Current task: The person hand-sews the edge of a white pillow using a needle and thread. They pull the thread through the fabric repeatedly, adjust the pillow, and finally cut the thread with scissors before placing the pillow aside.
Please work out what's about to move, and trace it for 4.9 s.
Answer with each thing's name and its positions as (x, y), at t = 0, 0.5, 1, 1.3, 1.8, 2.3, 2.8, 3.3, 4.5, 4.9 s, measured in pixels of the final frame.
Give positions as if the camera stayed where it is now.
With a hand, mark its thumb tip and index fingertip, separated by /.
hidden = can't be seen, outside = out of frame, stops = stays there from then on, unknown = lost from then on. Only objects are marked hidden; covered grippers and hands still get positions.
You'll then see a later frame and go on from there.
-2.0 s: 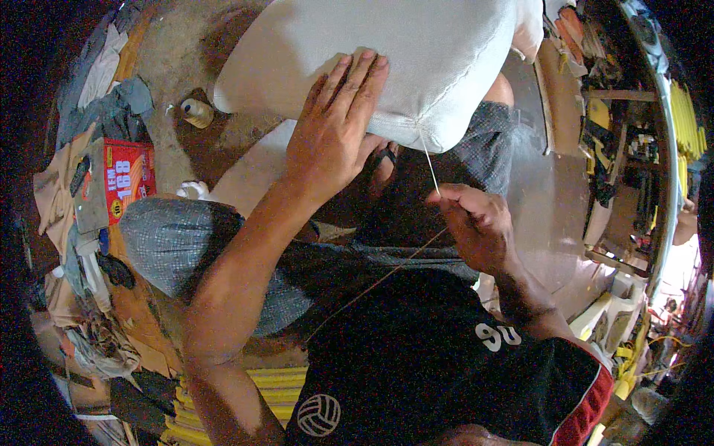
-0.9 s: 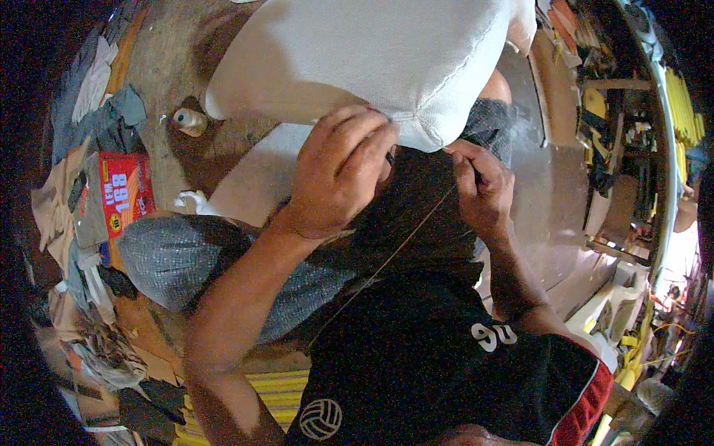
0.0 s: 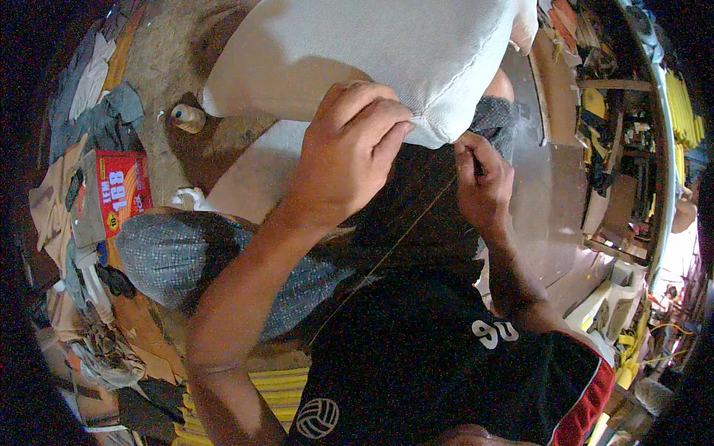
white cushion: (366, 58) (365, 56) (368, 55) (368, 55) (370, 53) (372, 48) (379, 49) (372, 50) stops
needle with white thread: (455, 145) (453, 144) (454, 144) (453, 146) (451, 145) (451, 151) (436, 191) (442, 216) (426, 205) (458, 157)
left hand: (406, 128)/(403, 107) (406, 126)/(407, 102) (355, 84)/(344, 63) (451, 278)/(479, 251) (391, 126)/(396, 100) (393, 156)/(402, 121) (383, 141)/(414, 96) (431, 202)/(435, 174) (369, 167)/(375, 173) (402, 213)/(414, 197)
right hand: (459, 148)/(456, 142) (460, 147)/(455, 141) (461, 147)/(457, 142) (460, 146)/(456, 140) (460, 150)/(454, 142) (460, 152)/(456, 143) (455, 206)/(440, 198) (452, 264)/(440, 253) (555, 174)/(551, 171) (563, 190)/(564, 183)

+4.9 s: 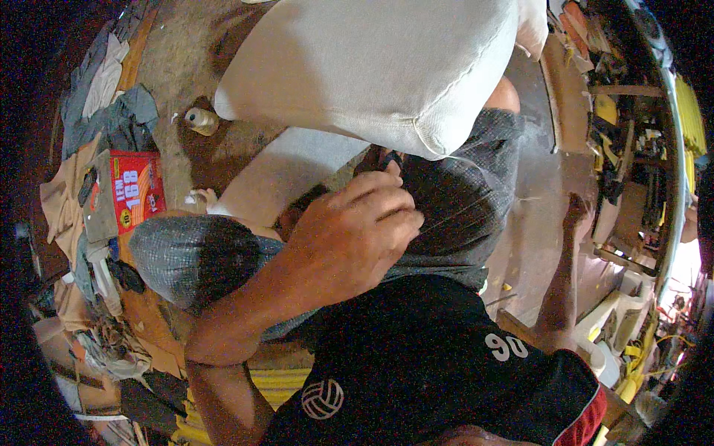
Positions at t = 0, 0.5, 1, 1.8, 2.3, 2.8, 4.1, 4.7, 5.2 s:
needle with white thread: (469, 164) (479, 172) (482, 174) (489, 143) (459, 112) (446, 111) stops
left hand: (402, 223)/(414, 207) (385, 130)/(389, 117) (389, 139)/(396, 127) (392, 136)/(395, 126) (407, 136)/(400, 121) (392, 128)/(392, 115) (396, 132)/(392, 123) (392, 132)/(392, 123) (391, 129)/(392, 124)
right hand: (573, 198)/(574, 192) (543, 140)/(541, 134) (521, 138)/(519, 130) (547, 156)/(527, 141) (500, 122)/(491, 108) (479, 129)/(474, 115) (489, 120)/(469, 116) (481, 125)/(464, 117) (478, 125)/(463, 114)

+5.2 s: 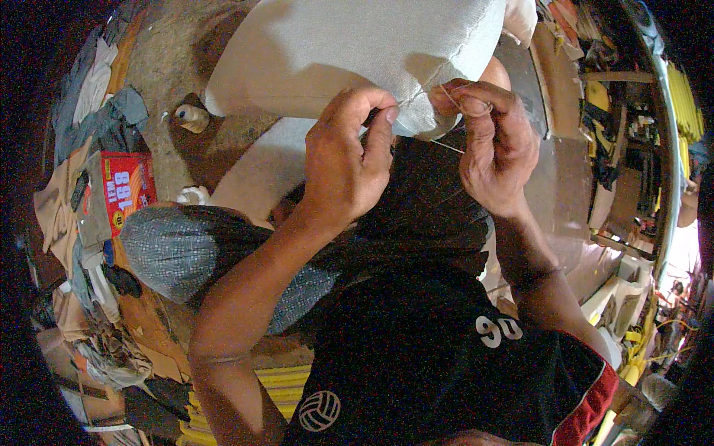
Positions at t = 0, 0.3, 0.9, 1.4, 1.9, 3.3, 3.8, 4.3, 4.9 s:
right hand: (472, 101)/(456, 91) (467, 87)/(452, 84) (457, 106)/(448, 93) (460, 98)/(450, 95) (462, 86)/(444, 83) (464, 102)/(452, 96) (463, 107)/(450, 95) (457, 118)/(444, 106) (462, 99)/(450, 98)

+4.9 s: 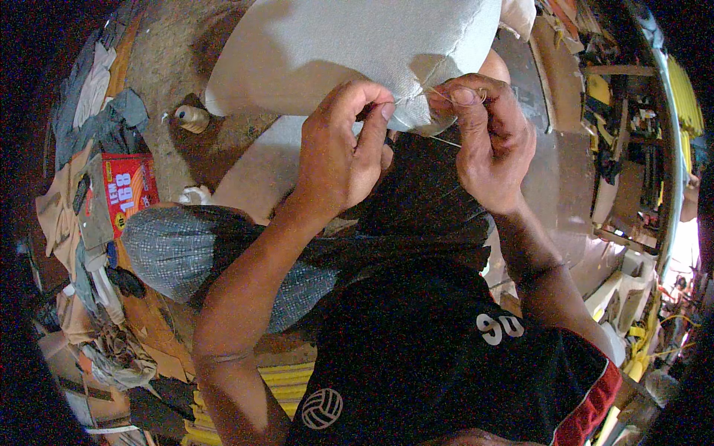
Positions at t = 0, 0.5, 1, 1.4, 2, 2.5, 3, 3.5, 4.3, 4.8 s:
needle with white thread: (431, 91) (425, 89) (415, 90) (407, 82) (404, 85) (368, 101) (266, 205) (268, 213) (367, 188) (356, 180)
left hand: (386, 105)/(384, 101) (385, 105)/(383, 102) (381, 100)/(374, 99) (373, 98)/(366, 91) (385, 112)/(377, 99) (323, 162)/(323, 156) (170, 346)/(167, 344) (193, 361)/(187, 362) (265, 139)/(255, 65) (323, 112)/(354, 47)
right hand: (460, 94)/(447, 93) (451, 78)/(433, 91) (440, 83)/(431, 77) (444, 65)/(435, 64) (463, 80)/(457, 66) (437, 104)/(441, 62) (461, 147)/(451, 121) (402, 176)/(388, 151) (376, 142)/(345, 126) (359, 132)/(342, 134)

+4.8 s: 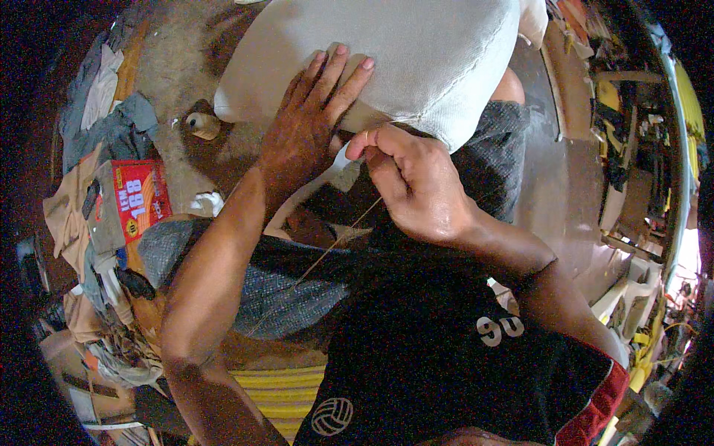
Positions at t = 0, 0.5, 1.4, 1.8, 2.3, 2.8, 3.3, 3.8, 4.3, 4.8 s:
white cushion: (375, 65) (377, 64) (389, 38) (377, 21) (368, 47) (372, 59) (380, 51) (381, 52) (381, 48) (387, 33)
needle with white thread: (374, 201) (388, 217) (406, 190) (406, 190) (406, 190) (406, 190) (406, 190) (404, 240) (409, 219) (409, 219)
left hand: (339, 127)/(372, 64) (343, 125)/(373, 63) (352, 134)/(361, 56) (330, 125)/(334, 57) (328, 149)/(340, 107) (324, 158)/(336, 115) (411, 137)/(435, 105) (421, 171)/(428, 157) (424, 142)/(452, 119) (433, 134)/(447, 105)
right hand: (377, 154)/(360, 155) (393, 175)/(371, 173) (516, 81)/(529, 57) outside (500, 27)/(493, 27) (483, 38)/(472, 41) (478, 33)/(482, 41) (484, 31)/(479, 37) (481, 30)/(487, 44) (505, 27)/(489, 41)

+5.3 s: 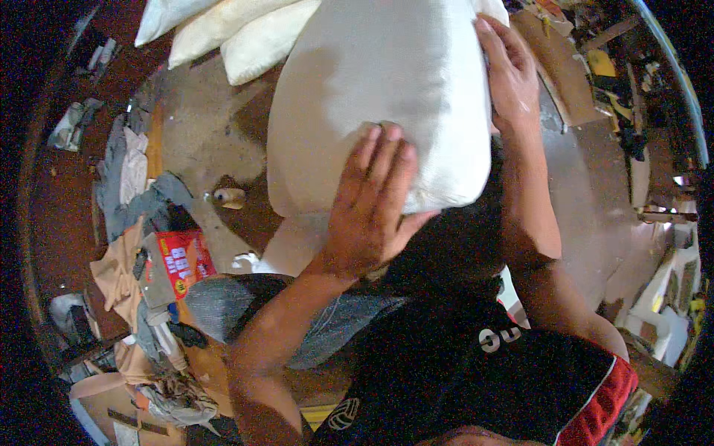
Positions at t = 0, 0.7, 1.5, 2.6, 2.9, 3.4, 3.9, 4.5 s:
white cushion: (382, 106) (393, 115) (387, 130) (387, 130) (387, 130) (387, 130) (387, 130) (385, 147)
needle with white thread: (329, 312) (412, 219) (434, 256) (400, 266) (417, 321) (446, 278) (460, 246) (472, 211)
left hand: (421, 207)/(411, 150) (394, 243)/(401, 234) (432, 308)/(438, 292) (367, 351)/(370, 341) (369, 341)/(376, 329) (392, 318)/(414, 299) (440, 253)/(434, 237) (435, 224)/(430, 186)
right hand: (478, 29)/(472, 28) (491, 192)/(495, 159) (450, 272)/(437, 256) (503, 315)/(487, 267) (448, 327)/(437, 314) (508, 306)/(507, 243) (493, 252)/(488, 250) (508, 210)/(501, 192)

